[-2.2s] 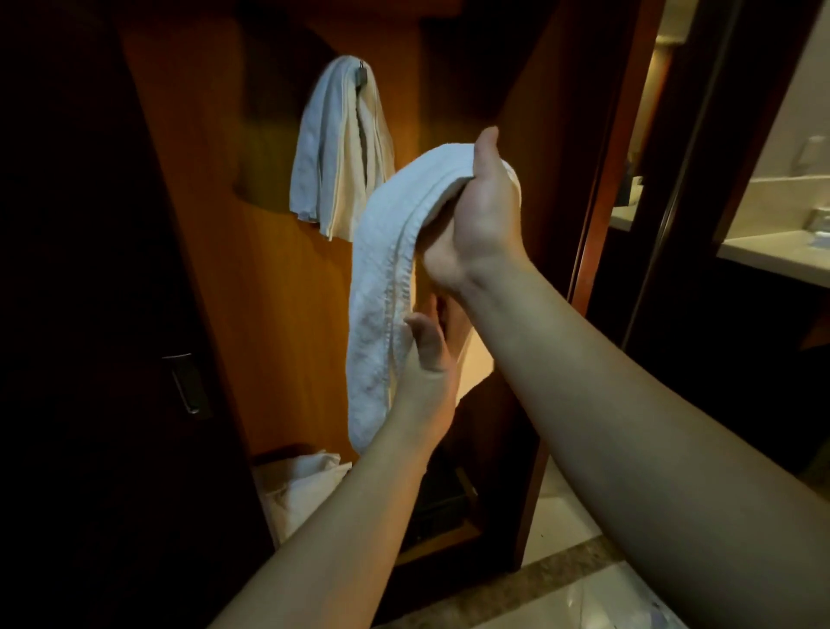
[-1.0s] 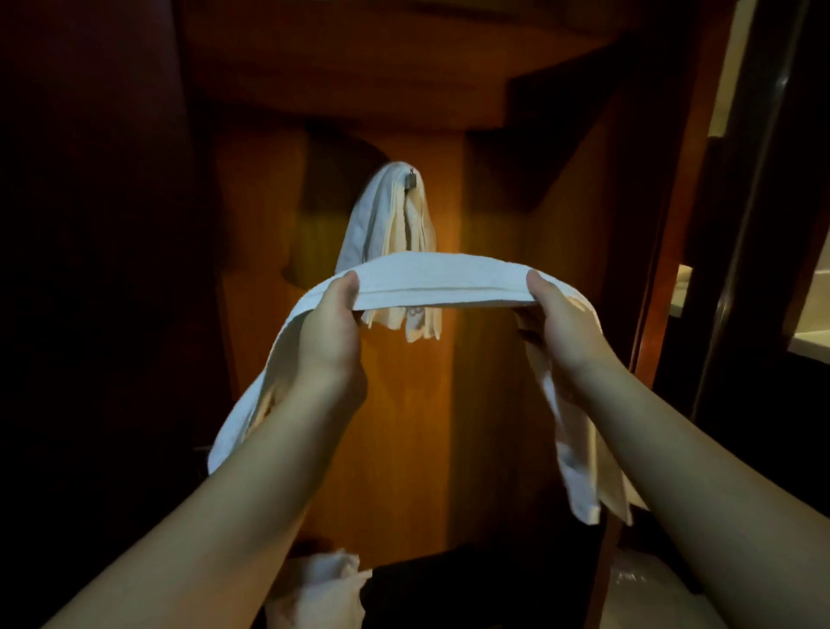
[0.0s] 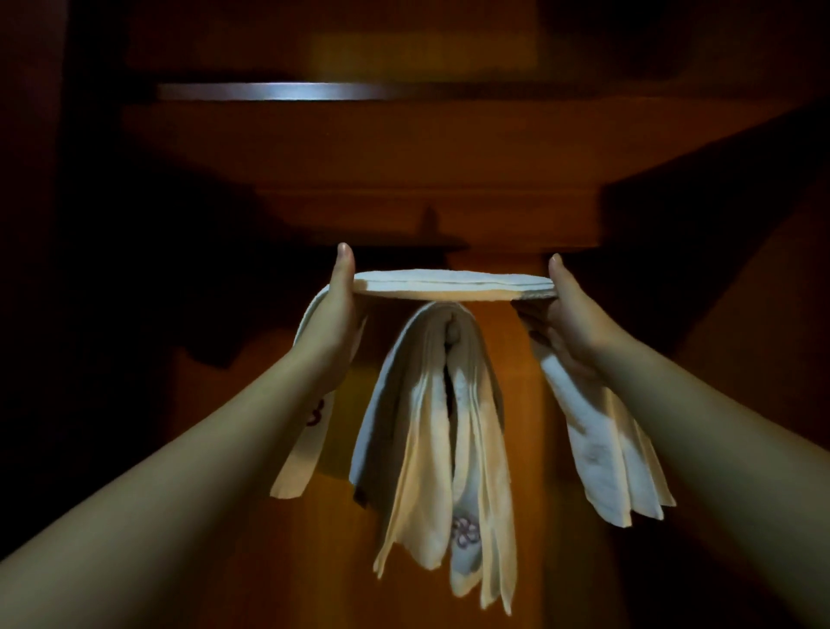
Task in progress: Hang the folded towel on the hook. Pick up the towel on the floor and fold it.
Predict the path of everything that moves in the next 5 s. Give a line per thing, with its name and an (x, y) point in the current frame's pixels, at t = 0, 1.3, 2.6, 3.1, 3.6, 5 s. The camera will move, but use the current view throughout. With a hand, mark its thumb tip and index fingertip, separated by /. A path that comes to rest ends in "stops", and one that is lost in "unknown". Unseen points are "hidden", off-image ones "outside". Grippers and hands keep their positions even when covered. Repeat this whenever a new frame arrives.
white towel with red flower: (447, 284) (444, 306) (387, 377) (387, 377) hidden hidden
left hand: (352, 247)/(396, 286) (396, 357)/(433, 377) outside unknown
right hand: (553, 253)/(504, 281) (500, 371)/(476, 385) outside unknown

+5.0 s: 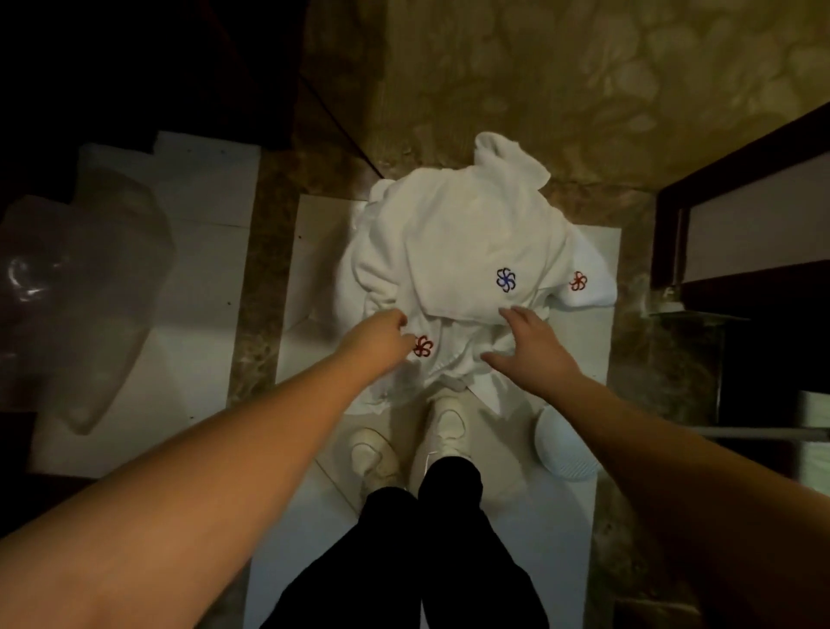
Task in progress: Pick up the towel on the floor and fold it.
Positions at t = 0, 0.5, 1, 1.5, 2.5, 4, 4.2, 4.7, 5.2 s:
white towel with blue flower: (480, 240) (476, 239) (486, 217) (488, 174) hidden hidden hidden hidden hidden
left hand: (412, 334)/(403, 324) (434, 297)/(435, 281) (444, 235)/(447, 251) (414, 60)/(441, 77) unknown
right hand: (481, 356)/(503, 310) (468, 322)/(478, 287) (502, 254)/(492, 255) (563, 159)/(537, 99) unknown

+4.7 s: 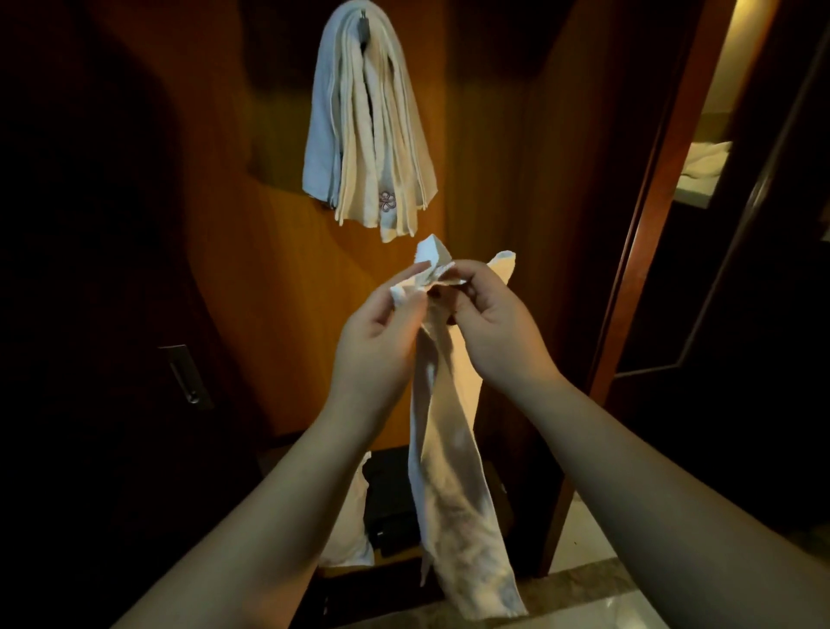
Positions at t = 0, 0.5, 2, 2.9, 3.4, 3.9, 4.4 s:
white towel with blue flower: (450, 421) (435, 394) (392, 422) (426, 435) (380, 452) (386, 463) (406, 448)
left hand: (419, 293)/(429, 264) (374, 252)/(400, 264) (360, 276)/(382, 292) (392, 299)/(412, 286) (355, 311)/(373, 311) (319, 341)/(339, 343) (318, 335)/(336, 340)
right hand: (440, 280)/(423, 261) (494, 235)/(478, 239) (394, 282)/(375, 291) (378, 278)/(384, 279) (436, 391)/(430, 388) (474, 345)/(480, 348) (496, 328)/(488, 311)

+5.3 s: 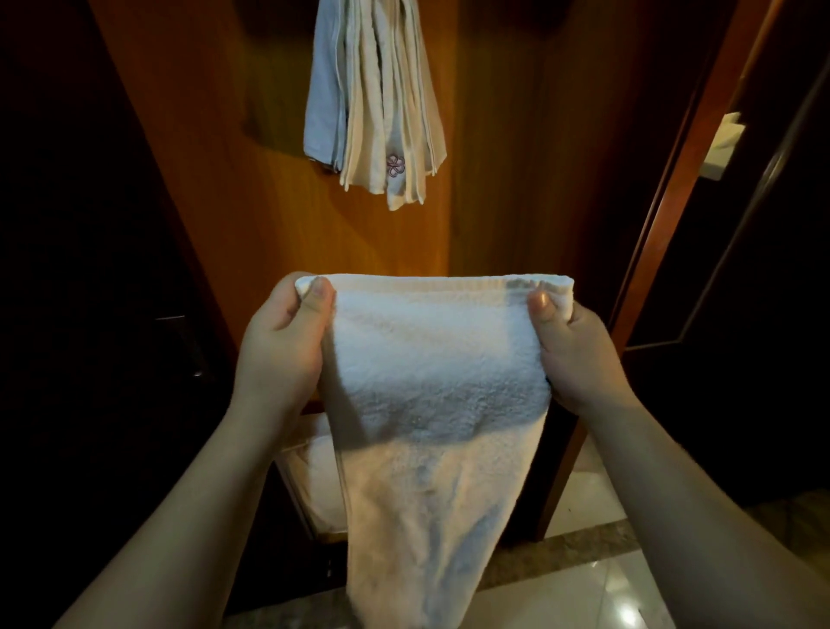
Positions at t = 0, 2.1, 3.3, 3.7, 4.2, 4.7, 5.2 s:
white towel with blue flower: (434, 434) (434, 451) (424, 399) (432, 376) (440, 370) (438, 370) (440, 382)
left hand: (316, 277)/(340, 294) (380, 349)/(441, 370) (399, 265)/(389, 265) (393, 226)/(394, 232) (405, 215)/(400, 220) (411, 197)/(376, 213) (407, 250)/(402, 263)
right hand: (529, 283)/(507, 295) (467, 347)/(422, 357) (430, 374)/(438, 353) (449, 353)/(477, 335) (480, 332)/(475, 338) (445, 405)/(426, 386) (468, 383)/(423, 374)

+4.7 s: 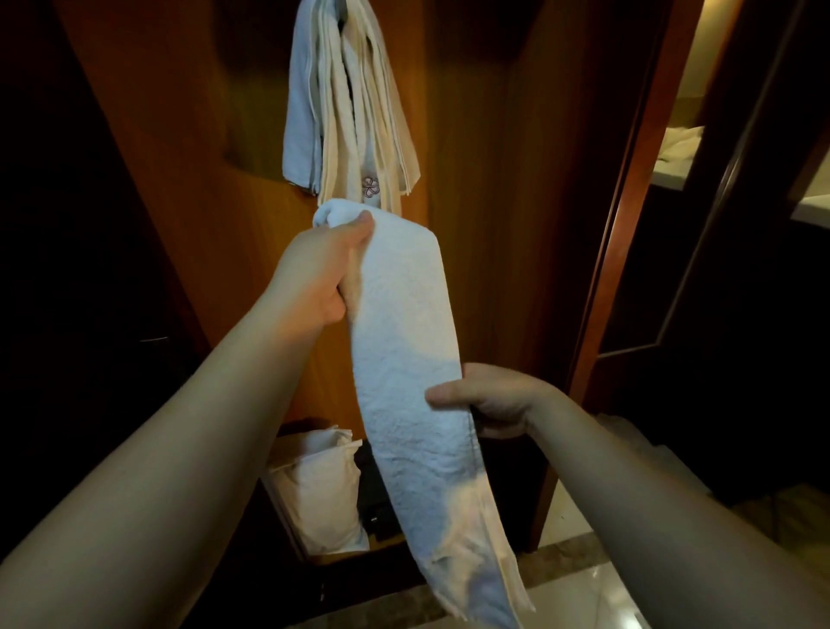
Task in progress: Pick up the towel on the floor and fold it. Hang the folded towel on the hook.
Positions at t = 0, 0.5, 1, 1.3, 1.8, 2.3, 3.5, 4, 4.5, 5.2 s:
white towel with blue flower: (409, 376) (410, 387) (418, 292) (406, 184) (389, 106) (384, 88) outside outside outside outside
left hand: (377, 216)/(348, 232) (379, 265)/(376, 278) (334, 278)/(392, 313) (300, 247)/(390, 260) (315, 164)/(381, 155) (280, 113)/(307, 114) outside outside outside/(312, 21) (275, 81)/(293, 102)
right hand: (412, 407)/(399, 392) (429, 384)/(392, 379) (463, 231)/(415, 237) (446, 138)/(409, 152) (442, 76)/(419, 97) (500, 80)/(486, 99) outside outside outside/(362, 15) (408, 89)/(396, 117)

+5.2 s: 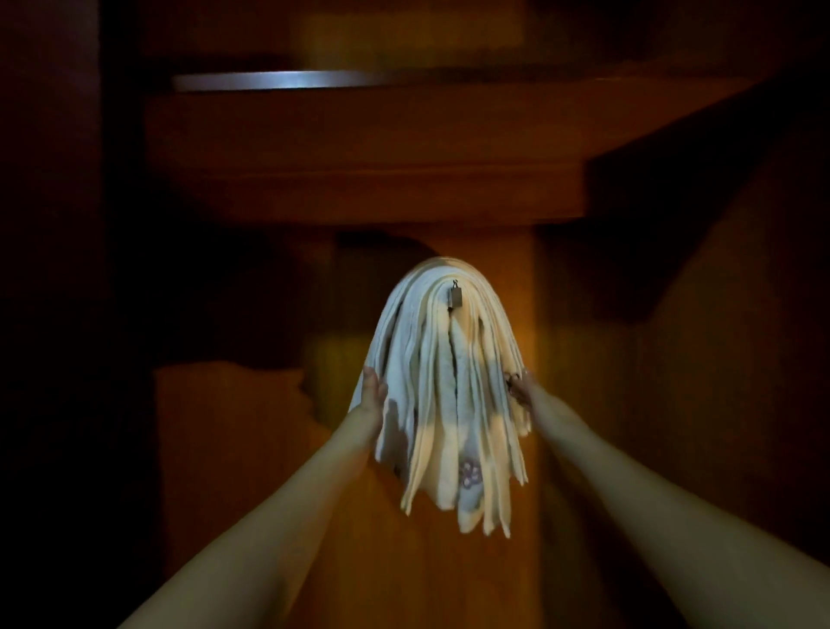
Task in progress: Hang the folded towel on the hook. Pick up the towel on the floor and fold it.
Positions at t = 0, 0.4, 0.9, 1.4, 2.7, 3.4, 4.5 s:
left hand: (367, 365)/(385, 376) (473, 598)/(451, 549) outside unknown
right hand: (524, 368)/(504, 390) (581, 572)/(574, 540) unknown

